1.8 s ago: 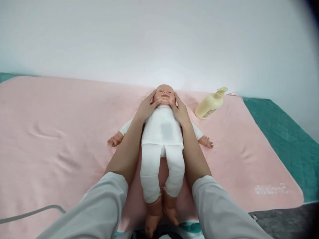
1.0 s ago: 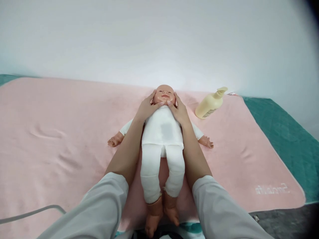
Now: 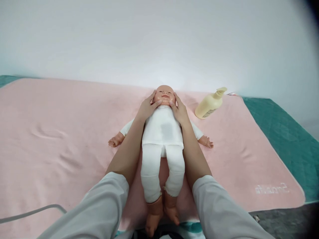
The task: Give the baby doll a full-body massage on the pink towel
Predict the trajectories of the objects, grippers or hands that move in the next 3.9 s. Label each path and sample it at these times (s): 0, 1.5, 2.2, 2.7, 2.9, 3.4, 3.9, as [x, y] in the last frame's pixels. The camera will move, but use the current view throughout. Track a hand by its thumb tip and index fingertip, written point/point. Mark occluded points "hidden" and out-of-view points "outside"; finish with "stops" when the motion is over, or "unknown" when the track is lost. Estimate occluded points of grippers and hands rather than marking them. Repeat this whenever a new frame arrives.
left hand: [161, 101]/[155, 90] [160, 99]/[155, 90] [170, 93]/[169, 91] unknown
right hand: [169, 99]/[173, 92] [174, 98]/[172, 91] [203, 88]/[196, 87] [231, 76]/[218, 82] [226, 80]/[216, 80] [223, 83]/[217, 77] [224, 84]/[217, 78]

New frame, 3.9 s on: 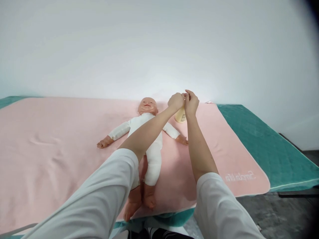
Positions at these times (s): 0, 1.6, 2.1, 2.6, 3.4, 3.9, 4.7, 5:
left hand: [183, 93]/[183, 101] [143, 118]/[148, 103] [139, 121]/[143, 105] [153, 120]/[159, 111] [125, 116]/[136, 119] [139, 128]/[144, 138] [148, 136]/[156, 137] [147, 132]/[153, 128]

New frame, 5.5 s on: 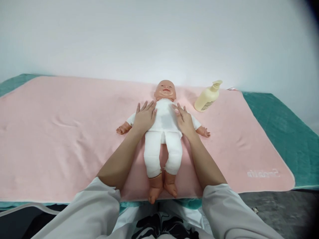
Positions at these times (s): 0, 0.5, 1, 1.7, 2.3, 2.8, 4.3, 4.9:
right hand: [176, 109]/[171, 104] [161, 125]/[155, 122] [166, 116]/[165, 106] [175, 113]/[175, 106] [178, 110]/[177, 104] [175, 110]/[171, 104] [176, 112]/[174, 105] [175, 113]/[174, 105]

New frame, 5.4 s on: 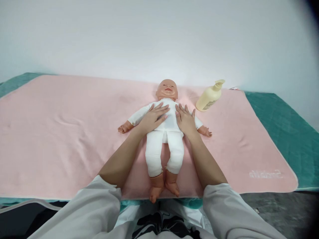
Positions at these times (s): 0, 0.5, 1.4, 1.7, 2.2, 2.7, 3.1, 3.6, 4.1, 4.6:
left hand: [167, 116]/[171, 110] [156, 108]/[159, 103] [155, 109]/[158, 103] [155, 109]/[158, 103] [155, 109]/[158, 103] [155, 109]/[159, 103] [155, 109]/[158, 103] [147, 108]/[142, 97] [130, 124]/[123, 125] [126, 124]/[123, 120]
right hand: [177, 112]/[175, 105] [176, 112]/[173, 103] [166, 119]/[161, 111] [169, 115]/[168, 105] [172, 113]/[174, 105] [175, 112]/[176, 105] [176, 112]/[176, 106] [184, 113]/[186, 105] [201, 133]/[205, 129] [207, 129]/[207, 123]

